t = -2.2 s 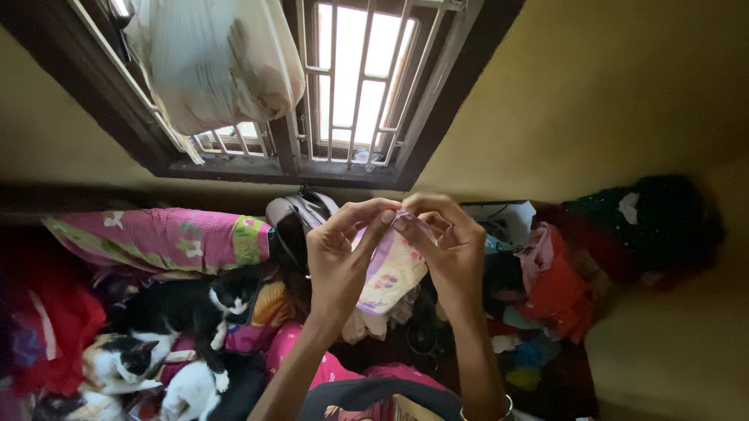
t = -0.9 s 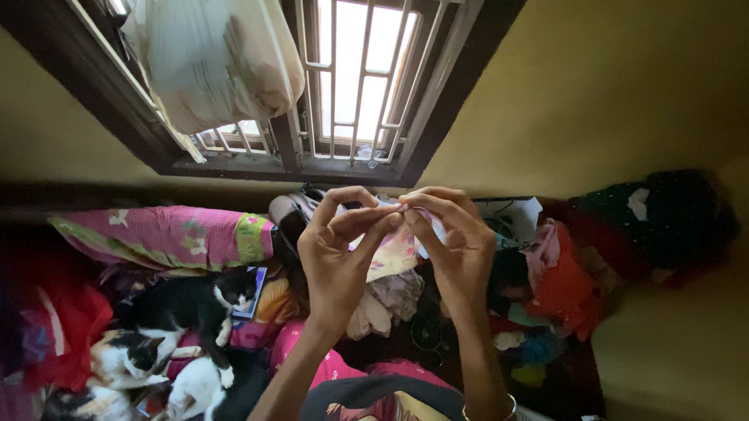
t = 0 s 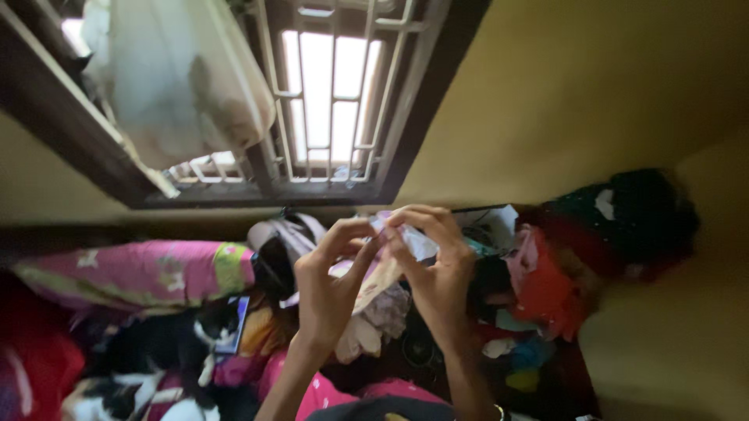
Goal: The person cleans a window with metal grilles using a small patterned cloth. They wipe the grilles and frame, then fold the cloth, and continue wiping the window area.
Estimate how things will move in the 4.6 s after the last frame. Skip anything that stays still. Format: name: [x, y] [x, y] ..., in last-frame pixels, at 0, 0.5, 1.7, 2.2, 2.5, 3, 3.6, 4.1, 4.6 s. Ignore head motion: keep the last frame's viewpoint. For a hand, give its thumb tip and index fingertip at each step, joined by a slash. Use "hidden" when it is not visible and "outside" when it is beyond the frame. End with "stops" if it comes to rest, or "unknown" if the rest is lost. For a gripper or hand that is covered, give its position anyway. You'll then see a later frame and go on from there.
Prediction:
small floral cloth with purple border: [386, 260] [398, 266] [410, 274] [449, 256] [441, 236] [449, 221] [438, 204] [442, 200] [480, 184]
left hand: [378, 241]/[369, 227] [386, 239]/[381, 222] [417, 206]/[416, 189] [441, 243]/[437, 226] [426, 259]/[416, 247] [372, 237]/[367, 223] [339, 200]/[334, 187] [328, 170]/[318, 167] [349, 175]/[350, 157]
right hand: [392, 232]/[396, 218] [403, 228]/[409, 217] [444, 163]/[440, 151] [477, 151]/[478, 143] [471, 149]/[470, 144] [564, 148]/[565, 142] [547, 154]/[549, 149] [591, 153]/[596, 147] [619, 157]/[631, 141]

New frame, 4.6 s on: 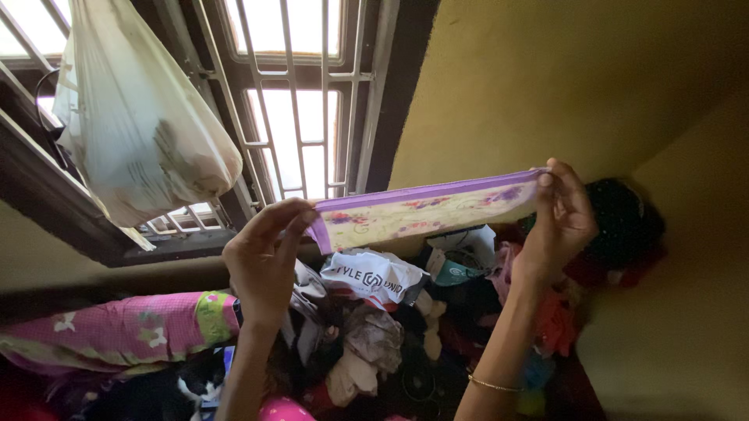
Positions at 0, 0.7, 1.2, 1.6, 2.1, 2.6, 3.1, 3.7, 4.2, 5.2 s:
small floral cloth with purple border: [426, 214] [419, 220] [415, 217] [409, 224] [393, 239] [393, 233] [389, 262] [396, 266] [379, 269] [374, 265]
left hand: [306, 217]/[305, 201] [298, 220]/[294, 204] [298, 217]/[291, 205] [381, 206]/[374, 204] [381, 207]/[384, 190] [394, 216]/[380, 192] [389, 211]/[352, 178] [382, 213]/[378, 195] [360, 212]/[351, 196] [303, 208]/[306, 216]
right hand: [545, 178]/[553, 164] [536, 179]/[546, 165] [535, 182]/[543, 171] [433, 185]/[438, 172] [404, 199]/[408, 184] [409, 204]/[405, 191] [421, 214]/[402, 196] [401, 243]/[416, 204] [405, 263]/[401, 250] [431, 220]/[428, 210]

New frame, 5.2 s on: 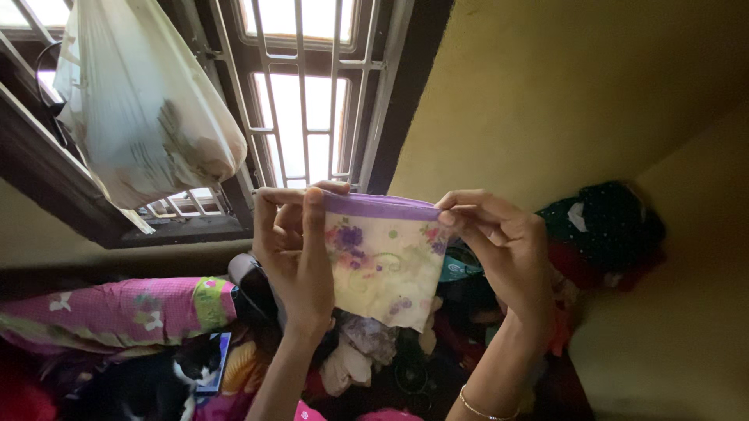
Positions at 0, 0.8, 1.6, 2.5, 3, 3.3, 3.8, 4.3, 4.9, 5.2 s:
small floral cloth with purple border: [383, 257] [437, 259] [440, 271] [443, 287] [448, 275] [438, 261] [445, 267] stops
left hand: [313, 195]/[316, 204] [399, 225]/[377, 181] [349, 204]/[350, 189] [427, 261]/[426, 233] [425, 258]/[427, 236] [421, 255]/[430, 236] [420, 254]/[424, 236] [418, 259]/[421, 239] [426, 258]/[427, 228] [425, 259]/[423, 229]
right hand: [442, 215]/[439, 204] [436, 224]/[434, 212] [469, 247]/[469, 230] [460, 247]/[462, 234] [468, 238]/[467, 228] [466, 237]/[466, 224] [469, 234]/[467, 221] [473, 235]/[469, 222] [478, 239]/[474, 224] [476, 245]/[475, 230]

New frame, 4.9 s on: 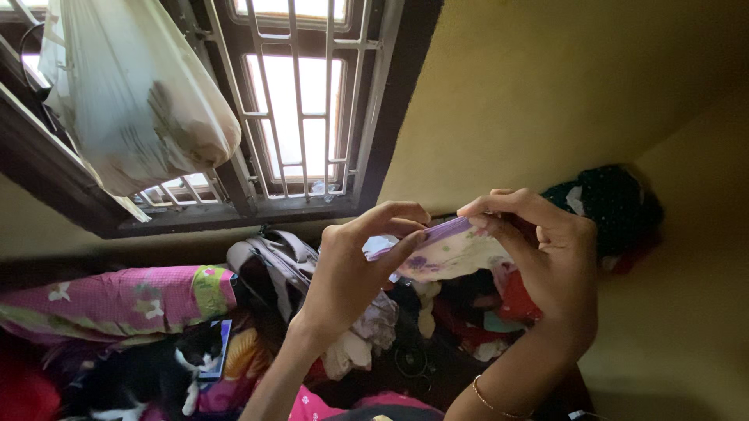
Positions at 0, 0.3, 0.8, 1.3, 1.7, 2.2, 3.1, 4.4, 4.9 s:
small floral cloth with purple border: [447, 250] [446, 251] [444, 250] [444, 251] [439, 257] [441, 283] [440, 284] [415, 219] [411, 216]
left hand: [424, 238]/[425, 208] [423, 239]/[421, 208] [416, 247]/[416, 224] [428, 256]/[423, 229] [424, 249]/[420, 220] [411, 238]/[407, 214] [423, 230]/[427, 215] [359, 193]/[362, 187] [350, 197]/[353, 191]
right hand: [477, 218]/[473, 203] [475, 224]/[474, 209] [468, 217]/[468, 203] [469, 217]/[466, 203] [472, 211]/[472, 201] [471, 204]/[465, 196] [466, 186]/[457, 187] [471, 175]/[470, 161] [479, 184]/[480, 178]

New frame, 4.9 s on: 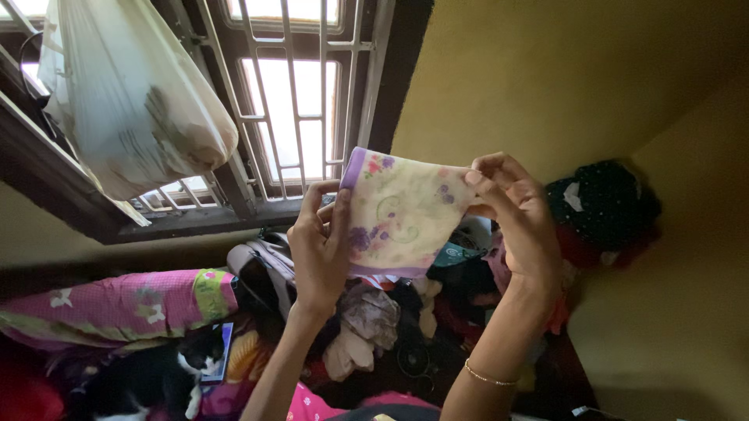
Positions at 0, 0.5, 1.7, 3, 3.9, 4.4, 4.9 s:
small floral cloth with purple border: [405, 213] [396, 209] [400, 231] [417, 199] [361, 170] [403, 117] outside
left hand: [345, 195]/[348, 190] [341, 200]/[343, 192] [379, 170]/[388, 172] [348, 192]/[358, 181] [355, 190]/[341, 179] [321, 33]/outside outside
right hand: [470, 179]/[472, 173] [470, 158]/[466, 166] [419, 209]/[412, 206] [459, 190]/[505, 119] [385, 180]/[381, 174] [420, 119]/[425, 110] outside

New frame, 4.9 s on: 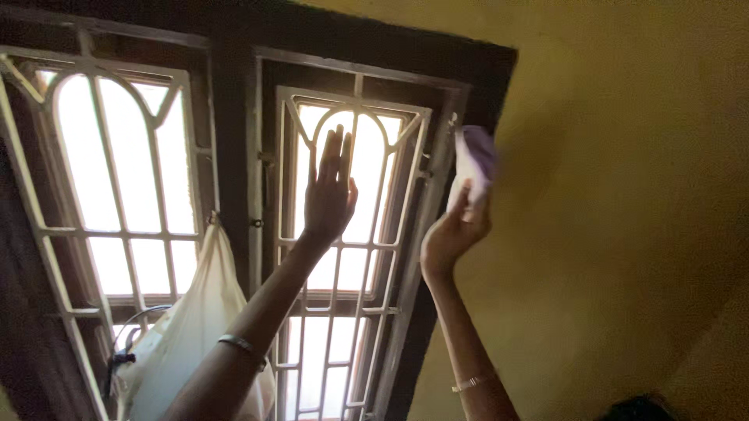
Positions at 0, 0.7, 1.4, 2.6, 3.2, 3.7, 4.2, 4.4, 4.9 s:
small floral cloth with purple border: [474, 167] [378, 187] [378, 205] [378, 173] [401, 229] [389, 380] [384, 270] [370, 276] [356, 285]
left hand: [346, 173]/[345, 133] [347, 179]/[355, 177] [348, 180]/[356, 182] [348, 184]/[350, 179] [347, 182]/[353, 180] [344, 182]/[349, 180] [341, 196]/[340, 184] stops
right hand: [464, 191]/[457, 198] [379, 213]/[384, 193] [376, 210]/[376, 203] [380, 181]/[382, 173] [410, 236]/[408, 227] [406, 379]/[400, 368] [390, 280]/[401, 269] [374, 283]/[375, 273] [359, 283]/[366, 271]

